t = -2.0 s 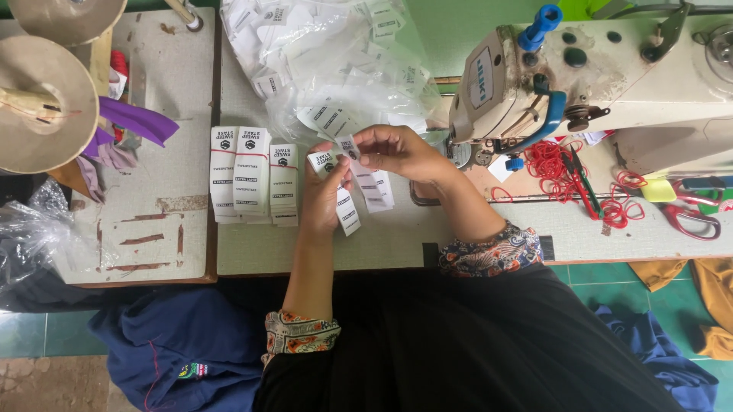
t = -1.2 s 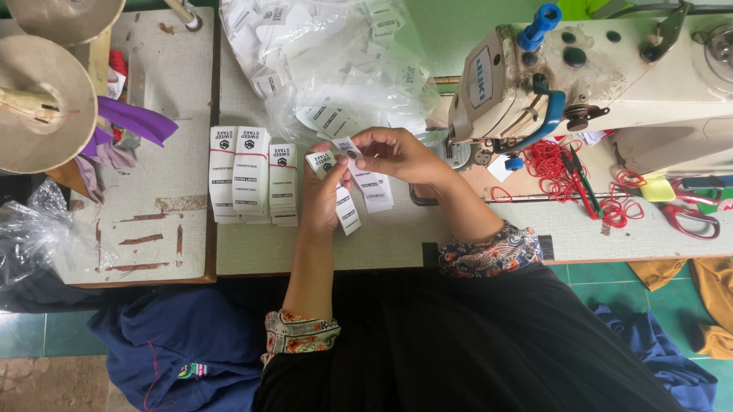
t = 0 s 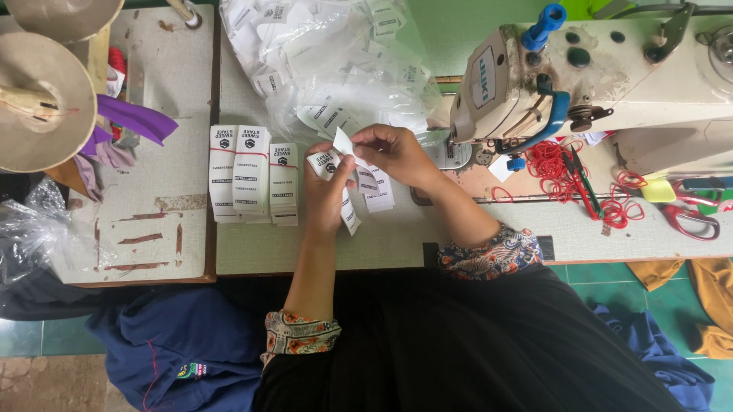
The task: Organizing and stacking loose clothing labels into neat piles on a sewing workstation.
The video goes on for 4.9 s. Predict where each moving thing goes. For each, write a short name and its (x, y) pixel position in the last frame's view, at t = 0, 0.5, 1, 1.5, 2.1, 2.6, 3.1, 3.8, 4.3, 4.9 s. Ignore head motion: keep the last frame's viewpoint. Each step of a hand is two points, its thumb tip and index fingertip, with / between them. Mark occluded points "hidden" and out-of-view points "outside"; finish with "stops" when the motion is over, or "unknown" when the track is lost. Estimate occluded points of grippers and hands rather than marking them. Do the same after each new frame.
white printed clothing label: (356, 162) (359, 163) (359, 164) (362, 163) (361, 161) (338, 196) (333, 186) hidden hidden hidden
left hand: (353, 154)/(329, 144) (352, 158)/(331, 145) (352, 156)/(331, 144) (347, 155)/(327, 146) (318, 149)/(333, 144) (311, 154)/(315, 136) (301, 153)/(308, 139) (331, 155)/(322, 141) (351, 158)/(333, 145) (348, 155)/(330, 146)
right hand: (356, 152)/(352, 140) (356, 150)/(352, 143) (355, 153)/(350, 145) (360, 160)/(356, 153) (355, 157)/(351, 120) (326, 181)/(322, 163) (356, 219)/(323, 179) (372, 149)/(370, 129) (364, 148)/(365, 142) (364, 150)/(359, 144)

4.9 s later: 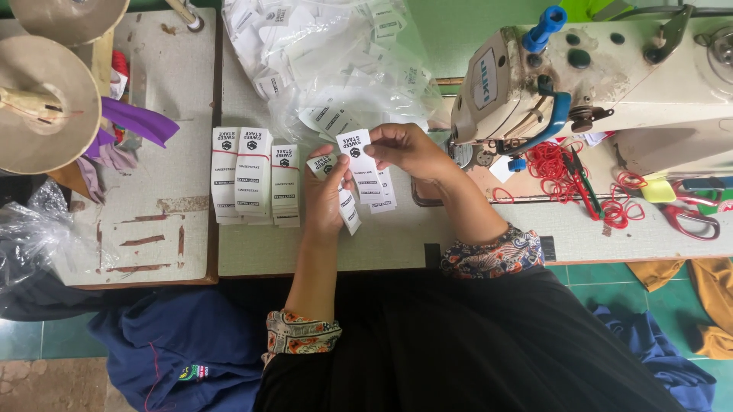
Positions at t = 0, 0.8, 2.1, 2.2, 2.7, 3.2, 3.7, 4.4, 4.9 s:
white printed clothing label: (362, 167) (360, 156) (341, 194) (341, 197) hidden hidden hidden hidden hidden
white printed clothing label: hidden hidden (372, 167) (372, 167) (372, 167) (372, 167) (364, 162) (356, 159) (356, 156)
left hand: (349, 157)/(331, 148) (347, 156)/(329, 149) (321, 154)/(324, 140) (323, 156)/(322, 141) (327, 157)/(328, 143) (332, 156)/(331, 144) (357, 159)/(334, 145) (347, 155)/(332, 146) (349, 156)/(334, 147)
right hand: (365, 153)/(360, 147) (373, 133)/(371, 124) (370, 148)/(372, 150) (384, 146)/(386, 144) (375, 142)/(369, 125) (372, 139)/(366, 129) (366, 132)/(364, 126) (375, 163)/(354, 133) (370, 158)/(354, 131)

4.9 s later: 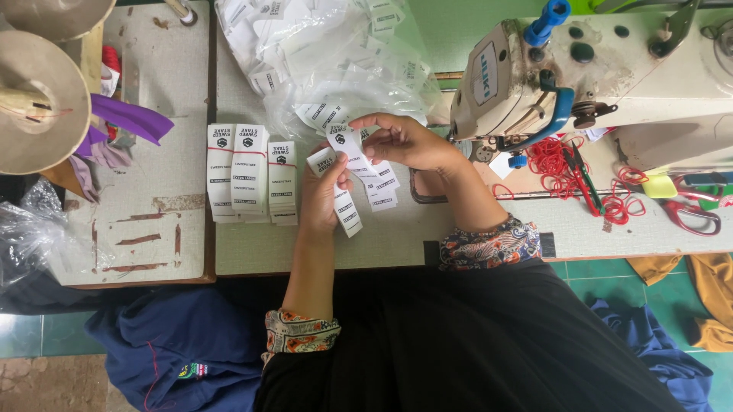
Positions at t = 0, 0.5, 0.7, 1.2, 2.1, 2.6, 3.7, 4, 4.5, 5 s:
white printed clothing label: (354, 153) (356, 150) (354, 151) (354, 152) (355, 154) (355, 156) (340, 161) (334, 190) (341, 191) (338, 186)
left hand: (348, 153)/(332, 144) (348, 153)/(333, 143) (346, 154)/(331, 143) (336, 148)/(325, 142) (318, 153)/(319, 143) (315, 152)/(317, 144) (302, 136)/(330, 132) (292, 148)/(328, 141) (314, 145)/(334, 134) (324, 150)/(339, 145)
right hand: (368, 156)/(352, 128) (368, 147)/(356, 110) (376, 136)/(369, 120) (389, 124)/(379, 115) (364, 176)/(349, 152) (359, 141)/(357, 129) (347, 133)/(335, 122) (325, 154)/(319, 150) (333, 163)/(320, 148) (335, 157)/(323, 141)

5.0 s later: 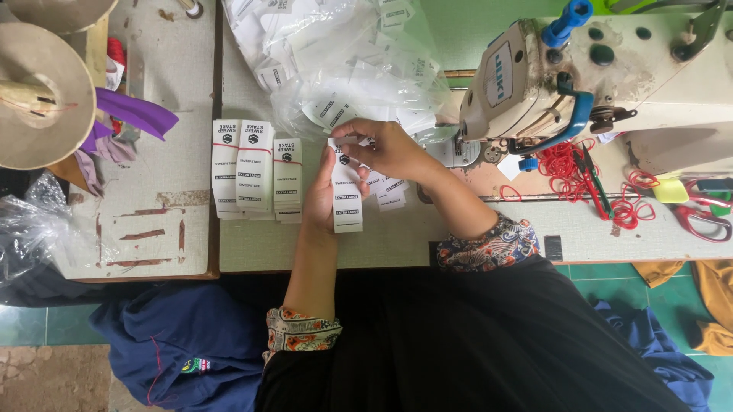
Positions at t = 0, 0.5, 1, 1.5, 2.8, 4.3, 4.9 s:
left hand: (331, 148)/(347, 143) (313, 151)/(319, 136) (309, 151)/(316, 132) (312, 150)/(321, 131) (315, 150)/(326, 134) (322, 149)/(327, 135) (342, 153)/(335, 137)
right hand: (344, 157)/(332, 140) (367, 132)/(374, 124) (362, 128)/(361, 126) (387, 172)/(369, 155) (375, 141)/(372, 120) (363, 131)/(364, 132) (366, 165)/(351, 147)

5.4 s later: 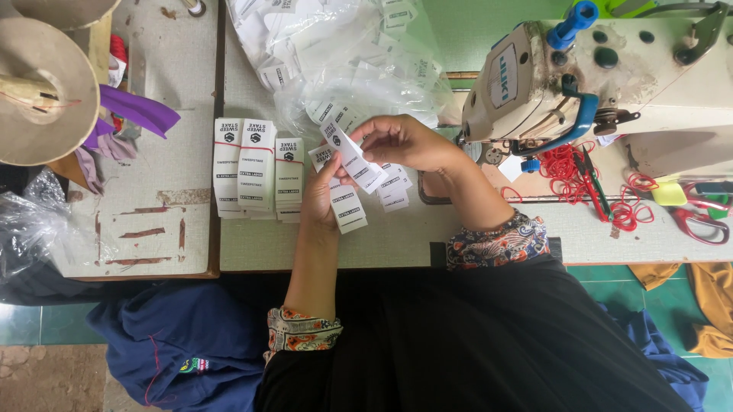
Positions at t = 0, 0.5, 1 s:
right hand: (364, 158)/(349, 142) (372, 184)/(355, 157) (367, 170)/(351, 153)

